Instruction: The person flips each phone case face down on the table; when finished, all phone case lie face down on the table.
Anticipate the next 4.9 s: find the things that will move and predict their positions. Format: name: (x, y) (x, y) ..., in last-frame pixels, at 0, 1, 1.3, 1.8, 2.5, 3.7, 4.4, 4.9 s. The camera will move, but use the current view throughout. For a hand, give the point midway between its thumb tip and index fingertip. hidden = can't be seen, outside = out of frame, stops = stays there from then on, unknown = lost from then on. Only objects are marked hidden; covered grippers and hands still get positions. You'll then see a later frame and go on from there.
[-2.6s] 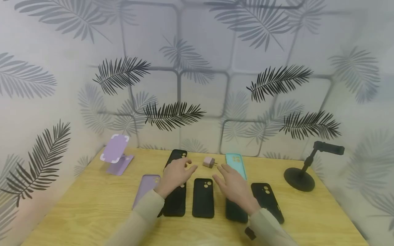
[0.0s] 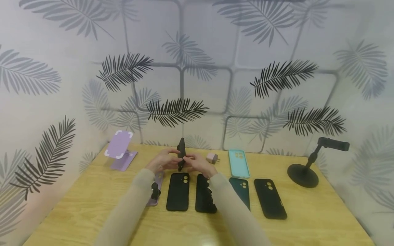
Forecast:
left hand: (183, 153) (178, 158) (176, 157) (172, 155) (161, 163) (148, 175) (156, 170) (157, 176)
right hand: (186, 154) (191, 160) (190, 161) (191, 160) (176, 173) (161, 186) (154, 177) (157, 176)

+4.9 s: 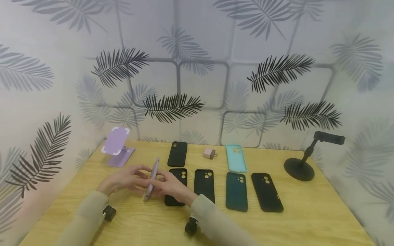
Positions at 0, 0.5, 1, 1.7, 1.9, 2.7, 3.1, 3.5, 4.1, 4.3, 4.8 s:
lavender phone case: (152, 179) (150, 182) (148, 183) (144, 189) stops
left hand: (155, 173) (151, 173) (148, 172) (149, 167) (153, 166) (169, 173) (171, 171) (170, 166) (174, 164) (175, 165) (177, 168)
right hand: (154, 172) (159, 175) (158, 183) (166, 174) (170, 173) (189, 177) (188, 177) (183, 177) (175, 173) (176, 173) (184, 171)

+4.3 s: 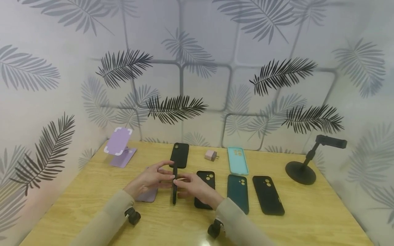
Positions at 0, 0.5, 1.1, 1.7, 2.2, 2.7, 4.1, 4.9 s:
left hand: (177, 166) (178, 170) (175, 172) (176, 168) (189, 170) (194, 172) (199, 170) (203, 166)
right hand: (177, 174) (186, 172) (188, 179) (196, 177) (211, 175) (216, 177) (211, 179) (204, 174)

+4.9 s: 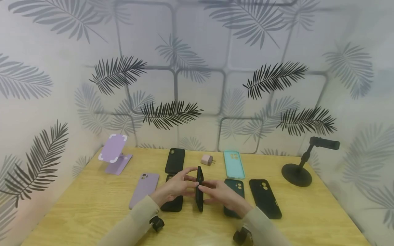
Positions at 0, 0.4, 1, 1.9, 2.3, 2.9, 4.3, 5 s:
dark teal phone case: (234, 198) (234, 198) (234, 198) (234, 198) (234, 198) (234, 198) (229, 194) (230, 191)
left hand: (199, 171) (202, 175) (200, 178) (198, 177) (201, 172) (220, 178) (222, 177) (227, 177)
right hand: (200, 179) (202, 178) (208, 179) (213, 185) (219, 181) (237, 182) (230, 182) (227, 178)

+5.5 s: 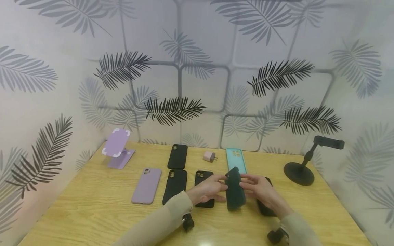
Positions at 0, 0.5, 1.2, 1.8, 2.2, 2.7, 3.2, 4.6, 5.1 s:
left hand: (226, 178) (225, 179) (225, 176) (226, 161) (226, 163) (227, 163) (232, 158) stops
right hand: (237, 174) (240, 180) (242, 179) (244, 164) (243, 165) (241, 163) (236, 158) (243, 163) (251, 163)

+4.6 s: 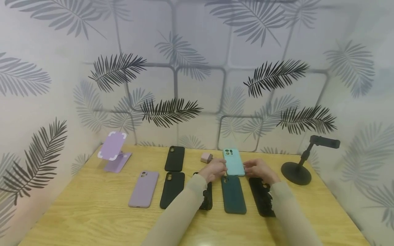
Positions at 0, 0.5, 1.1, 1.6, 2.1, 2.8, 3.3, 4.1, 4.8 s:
black phone case: (263, 197) (263, 197) (263, 197) (263, 197) (264, 197) (261, 193) (257, 191) (261, 192) (263, 194)
left hand: (225, 162) (227, 161) (242, 175) (247, 185) (249, 186) (252, 182) (251, 181) (252, 185) (250, 185)
right hand: (241, 164) (249, 163) (265, 177) (267, 187) (266, 187) (261, 185) (255, 181) (260, 177) (264, 182)

